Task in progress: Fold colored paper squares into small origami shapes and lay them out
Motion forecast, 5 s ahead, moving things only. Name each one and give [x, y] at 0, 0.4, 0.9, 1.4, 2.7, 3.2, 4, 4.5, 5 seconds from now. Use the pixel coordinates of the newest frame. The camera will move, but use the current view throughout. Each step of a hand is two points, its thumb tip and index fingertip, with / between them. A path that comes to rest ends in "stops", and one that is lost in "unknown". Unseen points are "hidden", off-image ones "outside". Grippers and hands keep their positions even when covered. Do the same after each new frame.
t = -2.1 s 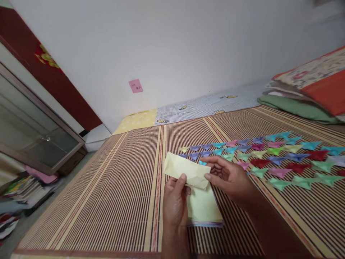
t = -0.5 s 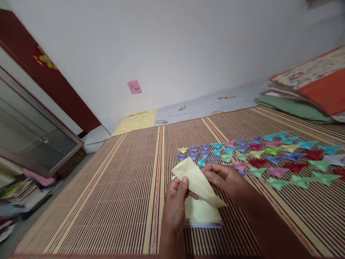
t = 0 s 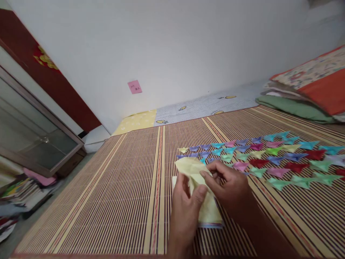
pale yellow origami paper square: [196, 178] [197, 178] [198, 174] [199, 175] [195, 170] [193, 167] [205, 189] [198, 167] [178, 171]
left hand: [203, 180]/[194, 167] [182, 173]/[185, 170] [178, 174]/[165, 162] [178, 175]/[167, 173] [183, 177]/[178, 171] [182, 177]/[183, 179] [195, 185]/[189, 187] [176, 173]/[184, 180] [180, 174]/[180, 175]
right hand: [203, 172]/[206, 178] [210, 165]/[216, 175] [213, 161]/[217, 164] [216, 160]/[217, 159] [211, 170]/[210, 168] [210, 169]/[208, 171] [211, 165]/[212, 176] [208, 173]/[205, 177] [205, 176]/[190, 178]

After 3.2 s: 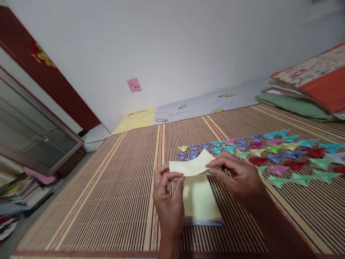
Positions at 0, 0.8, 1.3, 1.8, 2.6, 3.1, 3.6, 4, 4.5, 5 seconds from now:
pale yellow origami paper square: [193, 165] [204, 188] [198, 166] [178, 169] [184, 169] [183, 180] [188, 174] [192, 175] [198, 175] [198, 177]
left hand: [182, 176]/[183, 177] [194, 183]/[189, 186] [176, 172]/[184, 179] [180, 172]/[180, 173] [187, 173]/[185, 174] [172, 173]/[173, 160] [187, 177]/[177, 160] [185, 174]/[182, 164] [178, 174]/[174, 173] [179, 176]/[175, 170]
right hand: [210, 167]/[208, 169] [211, 164]/[212, 174] [207, 172]/[205, 176] [205, 175]/[190, 177] [206, 168]/[198, 166] [196, 175]/[192, 174] [204, 165]/[205, 172] [211, 161]/[211, 163] [215, 159]/[219, 166] [213, 160]/[215, 160]

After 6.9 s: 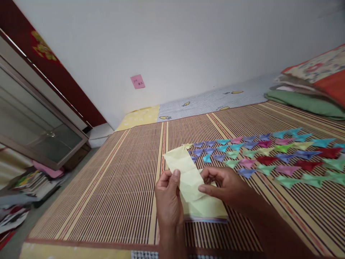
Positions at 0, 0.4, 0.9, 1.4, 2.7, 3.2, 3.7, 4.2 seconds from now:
pale yellow origami paper square: [186, 173] [188, 170] [183, 166] [194, 169] [182, 170] [190, 174] [192, 174] [193, 161]
left hand: [180, 169]/[177, 175] [185, 171]/[185, 174] [183, 169]/[177, 167] [160, 168]/[174, 168] [170, 168]/[172, 165] [170, 171]/[174, 167] [175, 172]/[173, 165] [172, 174]/[177, 167]
right hand: [198, 187]/[201, 186] [203, 176]/[206, 181] [210, 160]/[205, 162] [212, 164]/[212, 170] [207, 167]/[202, 164] [207, 166]/[205, 151] [215, 169]/[204, 173] [209, 164]/[214, 171]

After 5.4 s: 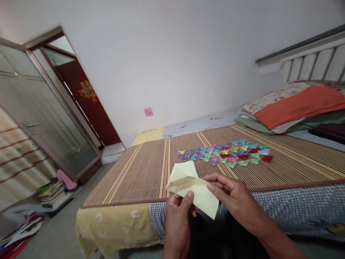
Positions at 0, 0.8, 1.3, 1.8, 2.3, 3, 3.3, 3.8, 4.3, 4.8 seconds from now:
pale yellow origami paper square: [194, 192] [194, 204] [193, 205] [198, 200] [195, 196] [195, 193] [194, 194] [210, 200] [209, 196] [201, 199]
left hand: [193, 188]/[194, 195] [195, 206]/[194, 210] [193, 205]/[195, 211] [196, 200]/[200, 204] [202, 204]/[200, 199] [195, 197]/[196, 196] [192, 196]/[191, 198] [210, 203]/[213, 202] [214, 208]/[217, 206] [203, 207]/[206, 201]
right hand: [205, 183]/[201, 185] [219, 206]/[218, 207] [219, 211]/[205, 201] [216, 209]/[206, 207] [212, 200]/[216, 211] [213, 206]/[218, 211] [217, 205]/[220, 207] [213, 204]/[212, 206] [216, 205]/[216, 206] [217, 209]/[218, 218]

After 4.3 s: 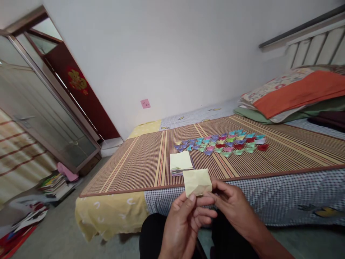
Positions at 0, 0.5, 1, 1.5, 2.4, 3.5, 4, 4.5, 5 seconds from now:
pale yellow origami paper square: [197, 183] [190, 185] [196, 191] [192, 188] [203, 206] [194, 193] [205, 204] [206, 202] [202, 206]
left hand: [200, 193]/[205, 192] [190, 193]/[194, 187] [195, 195]/[183, 179] [195, 191]/[198, 189] [199, 200]/[209, 203] [202, 195]/[200, 192] [195, 201]/[199, 191] [199, 202]/[197, 195] [197, 195]/[191, 188]
right hand: [204, 190]/[204, 192] [204, 194]/[205, 203] [203, 190]/[206, 198] [204, 190]/[208, 198] [204, 190]/[205, 200] [203, 196]/[201, 206] [213, 196]/[207, 196] [221, 194]/[206, 195] [205, 195]/[210, 208]

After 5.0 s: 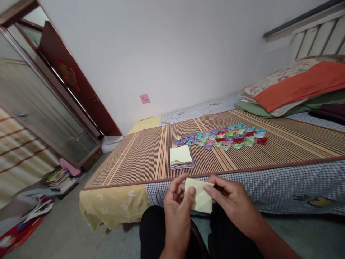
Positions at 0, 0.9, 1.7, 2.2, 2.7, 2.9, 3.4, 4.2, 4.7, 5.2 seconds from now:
pale yellow origami paper square: [199, 196] [186, 192] [190, 199] [197, 194] [196, 197] [194, 199] [196, 198] [196, 202] [200, 205] [201, 208]
left hand: [195, 186]/[190, 180] [182, 178]/[184, 182] [183, 183]/[186, 197] [184, 185]/[190, 187] [183, 187]/[193, 183] [177, 184]/[192, 184] [192, 193]/[197, 188] [194, 189]/[193, 201] [203, 195]/[199, 206] [197, 192]/[197, 208]
right hand: [202, 185]/[207, 197] [197, 195]/[197, 198] [194, 189]/[193, 189] [201, 180]/[209, 190] [205, 183]/[201, 184] [208, 196]/[199, 191] [201, 188]/[205, 196] [197, 188]/[201, 194] [200, 189]/[206, 197] [202, 191]/[204, 194]

